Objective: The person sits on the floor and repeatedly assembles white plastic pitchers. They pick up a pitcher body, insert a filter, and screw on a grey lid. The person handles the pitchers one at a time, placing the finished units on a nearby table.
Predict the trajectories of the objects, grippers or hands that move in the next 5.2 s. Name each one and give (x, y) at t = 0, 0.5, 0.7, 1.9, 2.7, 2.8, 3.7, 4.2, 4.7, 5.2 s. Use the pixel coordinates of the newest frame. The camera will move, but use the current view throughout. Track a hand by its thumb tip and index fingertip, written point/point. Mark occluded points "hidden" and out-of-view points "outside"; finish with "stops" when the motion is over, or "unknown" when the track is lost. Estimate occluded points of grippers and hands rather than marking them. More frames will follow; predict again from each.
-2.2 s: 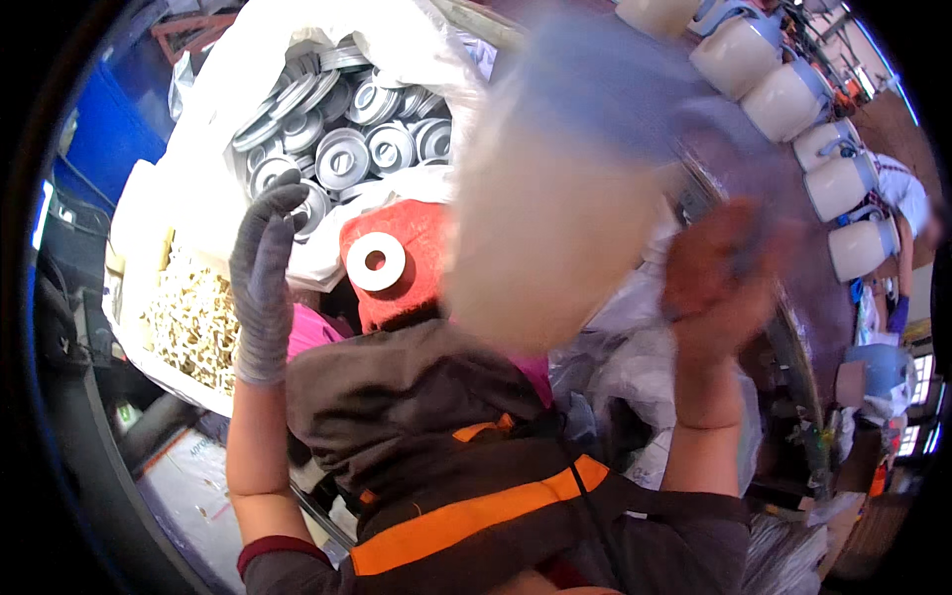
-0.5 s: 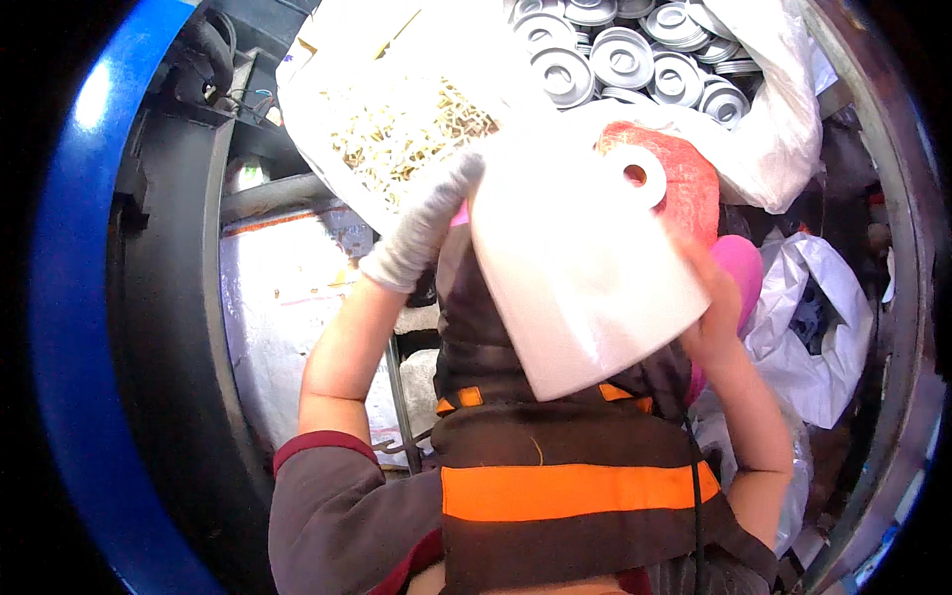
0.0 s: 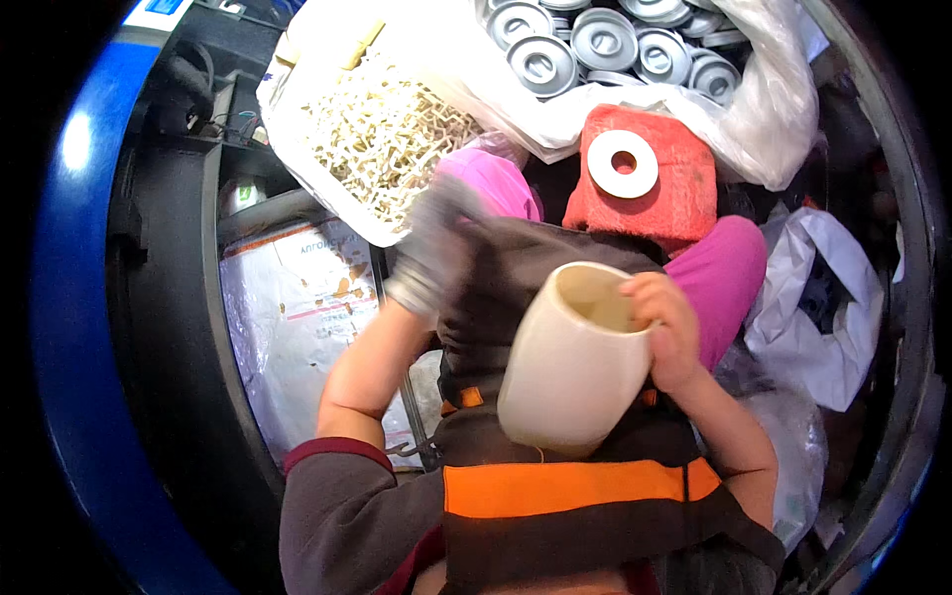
white pitcher body: (573, 361) (531, 325) (508, 323) (591, 352) (567, 373) (563, 372) (590, 360) (638, 190) (623, 181) (625, 188)
grey pitcher top with spout and handle: hidden hidden (692, 428) (617, 233) (600, 263) (601, 265) (702, 297) (684, 128) (699, 152) (716, 174)
white ring-shaped tapping tool: (622, 164) (622, 164) (622, 164) (622, 164) (622, 164) (622, 164) (627, 169) (659, 14) (717, 105) (723, 125)
left hand: (471, 208)/(466, 197) (557, 247)/(576, 247) (591, 255)/(610, 244) (549, 185)/(610, 217) (576, 270)/(602, 248) (577, 276)/(600, 247) (638, 195)/(647, 139) (704, 76)/outside (738, 154)/(759, 79) (730, 161)/(748, 82)
right hand: (655, 319)/(643, 311) (754, 299)/(745, 295) (708, 439)/(708, 447) (694, 246)/(678, 227) (656, 267)/(652, 246) (653, 271)/(654, 249) (769, 334)/(746, 326) (731, 174)/(725, 148) (721, 203)/(734, 193) (717, 208)/(729, 191)

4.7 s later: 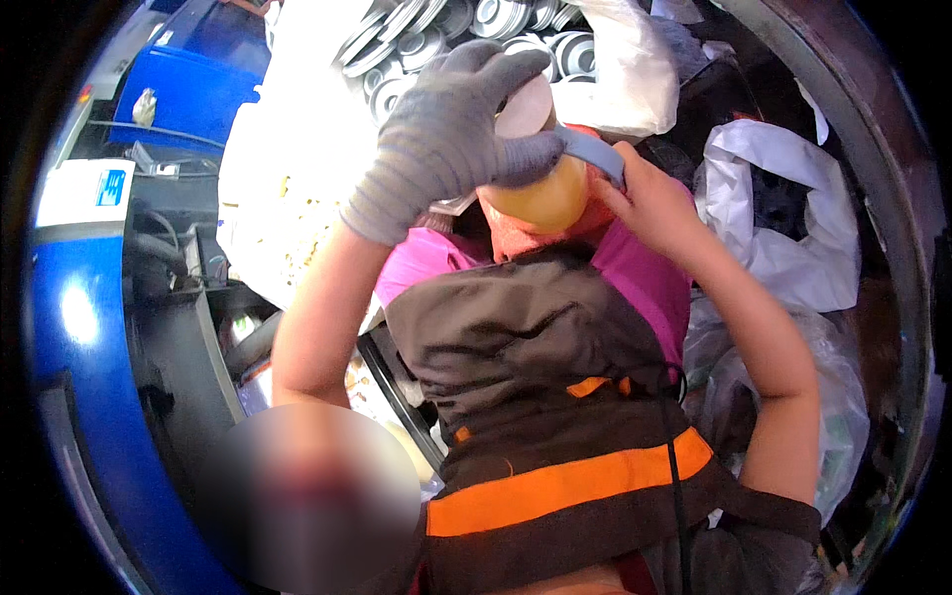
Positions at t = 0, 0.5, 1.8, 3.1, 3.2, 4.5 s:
white pitcher body: (538, 196) (544, 202) (557, 288) (427, 196) (432, 201) (506, 242)
grey pitcher top with spout and handle: (558, 146) (594, 148) (476, 229) (325, 247) (328, 250) (367, 249)
round grey screw lid: hidden hidden (585, 58) (591, 112) (588, 119) (624, 245)
white ring-shaped tapping tool: (521, 104) (541, 119) (498, 173) stops
left hand: (553, 139)/(539, 54) (555, 148)/(534, 64) (423, 180)/(457, 184) (318, 249)/(342, 220) (322, 248)/(347, 220) (322, 268)/(352, 233)
right hand: (599, 181)/(614, 163) (601, 187)/(611, 163) (582, 85)/(572, 77) (592, 115)/(583, 87) (584, 130)/(577, 92) (596, 223)/(579, 222)

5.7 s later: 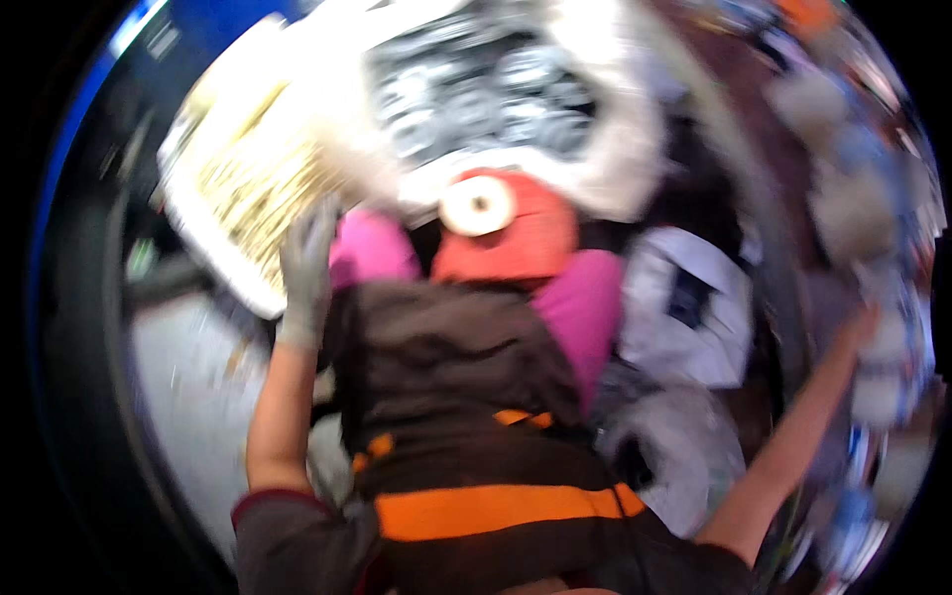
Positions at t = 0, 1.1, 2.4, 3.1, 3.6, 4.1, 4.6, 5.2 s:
white pitcher body: hidden (295, 288) (460, 360) (470, 393) (464, 375) (474, 372) (486, 374) (459, 382)
grey pitcher top with spout and handle: hidden hidden hidden hidden hidden hidden (614, 480) (511, 281)
cream plastic sprue piece: hidden (263, 284) (455, 311) hidden hidden hidden hidden hidden
left hand: (313, 222)/(325, 216) (298, 372)/(258, 378) (452, 334)/(428, 338) (261, 199)/(246, 201) (455, 278)/(481, 286) (474, 294)/(487, 292) (492, 292)/(504, 295) (471, 300)/(489, 291)
right hand: (848, 286)/(854, 281) (380, 280)/(379, 218) (516, 320)/(506, 278) (520, 359)/(529, 344) (619, 389)/(609, 397) (618, 479)/(621, 478) (631, 451)/(630, 462) (558, 242)/(532, 234)

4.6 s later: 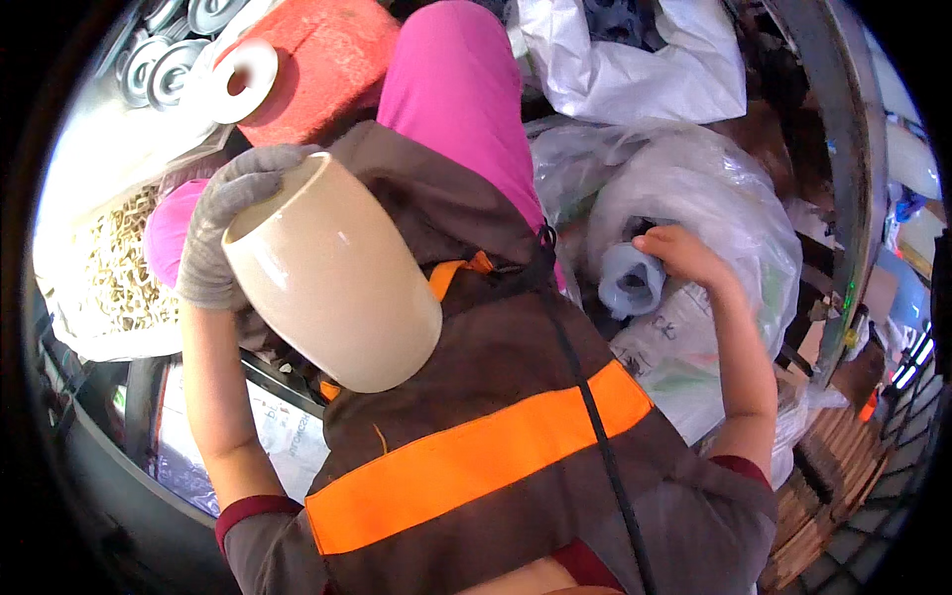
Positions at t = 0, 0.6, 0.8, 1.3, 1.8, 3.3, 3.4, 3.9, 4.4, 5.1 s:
white pitcher body: (335, 274) (295, 320) (304, 313) (336, 292) (332, 303) (329, 332) (327, 329) (262, 94) (242, 104) (281, 92)
grey pitcher top with spout and handle: (631, 280) (290, 134) (297, 116) (239, 184) (261, 192) (274, 217) (280, 209) outside (260, 27) (222, 44)
white ring-shaped tapping tool: (240, 80) (240, 80) (240, 80) (240, 80) (240, 80) (240, 80) (240, 80) (253, 63) outside hidden
left hand: (262, 177)/(299, 154) (231, 221)/(261, 177) (220, 213)/(261, 164) (177, 212)/(241, 158) (179, 246)/(259, 169) (252, 265)/(281, 186) (254, 260)/(277, 178) (275, 54)/(240, 29) unknown
right hand: (640, 238)/(646, 249) (291, 41)/(284, 55) (335, 163)/(331, 110) (248, 123)/(266, 142) (280, 129)/(286, 133) (303, 144)/(360, 166) (318, 140)/(379, 154) outside (254, 34)/(263, 2) (343, 26)/outside

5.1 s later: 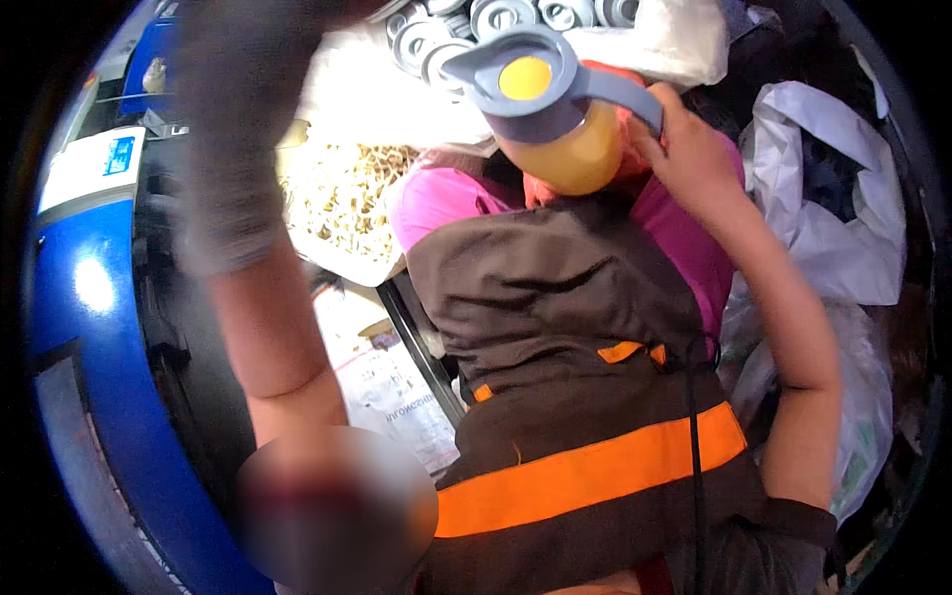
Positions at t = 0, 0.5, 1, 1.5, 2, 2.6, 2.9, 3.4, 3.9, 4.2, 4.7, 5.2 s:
white pitcher body: (568, 152) (596, 165) (589, 151) (603, 146) (620, 214) (572, 203) (578, 192) (575, 191) (582, 202) (596, 207) (564, 198) (573, 110)
grey pitcher top with spout and handle: (528, 83) (590, 37) (584, 77) (601, 64) (590, 98) (532, 135) (537, 121) (524, 125) (537, 134) (556, 139) (531, 133) (455, 124)
round grey screw lid: hidden hidden hidden hidden hidden hidden hidden hidden (457, 1) (457, 1) (497, 6) (698, 86)
white ring-shaped tapping tool: (473, 9) (425, 3) outside outside (533, 109) stops
white plastic sack of grey lids: (498, 37) (498, 37) (498, 37) (498, 37) (498, 37) (495, 10) (493, 13) (492, 20) (507, 13) stops
right hand: (630, 124)/(647, 95) (692, 85)/(691, 88) (672, 122)/(680, 105) (689, 98)/(695, 91) (674, 104)/(674, 105) outside outside outside (523, 32)/(532, 16) (486, 8)/outside (495, 3)/outside (704, 107)/(704, 42)

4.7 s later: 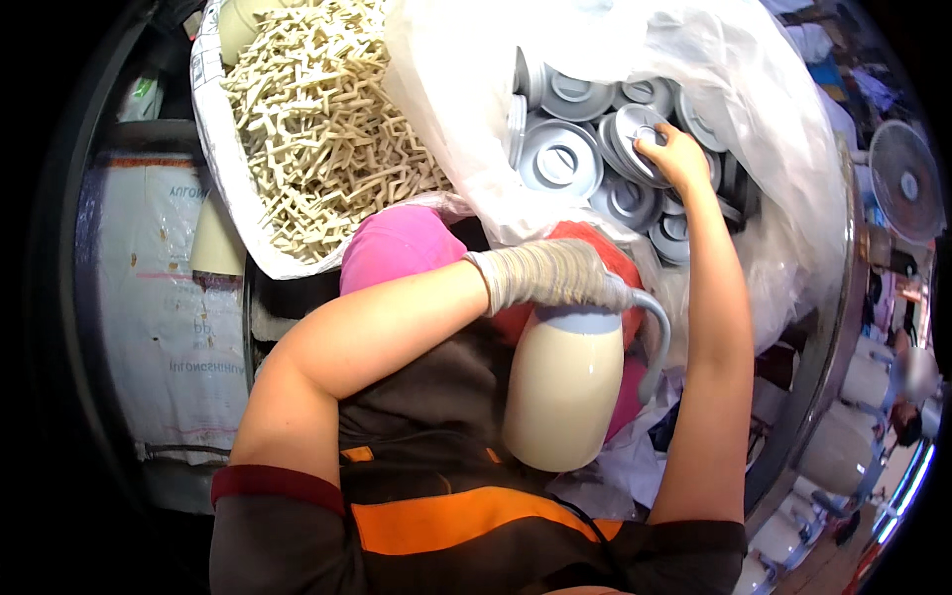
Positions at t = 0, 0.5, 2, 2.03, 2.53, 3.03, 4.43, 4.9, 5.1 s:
white pitcher body: (562, 394) (623, 339) (581, 508) (585, 521) (808, 515) hidden hidden hidden hidden
white pitcher body: (217, 241) (217, 241) (217, 241) (217, 241) (217, 241) (217, 241) (491, 332) (435, 420) (441, 420)
grey pitcher top with spout and handle: (580, 315) (550, 247) (599, 450) (612, 469) (841, 550) hidden hidden hidden hidden
round grey screw lid: (643, 137) (694, 423) (599, 552) (579, 569) (777, 493) hidden hidden hidden hidden
left hand: (610, 303)/(614, 303) (578, 209)/(592, 218) (633, 477)/(609, 443) (640, 474)/(616, 442) (602, 388)/(610, 373) (158, 217)/(148, 205) (421, 382)/(455, 299) (435, 374)/(443, 386) (327, 183)/(305, 135)
right hand: (651, 142)/(669, 129) (683, 430)/(719, 401) (655, 491)/(635, 466) (642, 513)/(625, 487) (802, 587)/(804, 566) (793, 498)/(803, 495) (542, 422)/(543, 395) (530, 467)/(526, 455) (524, 457)/(525, 444)

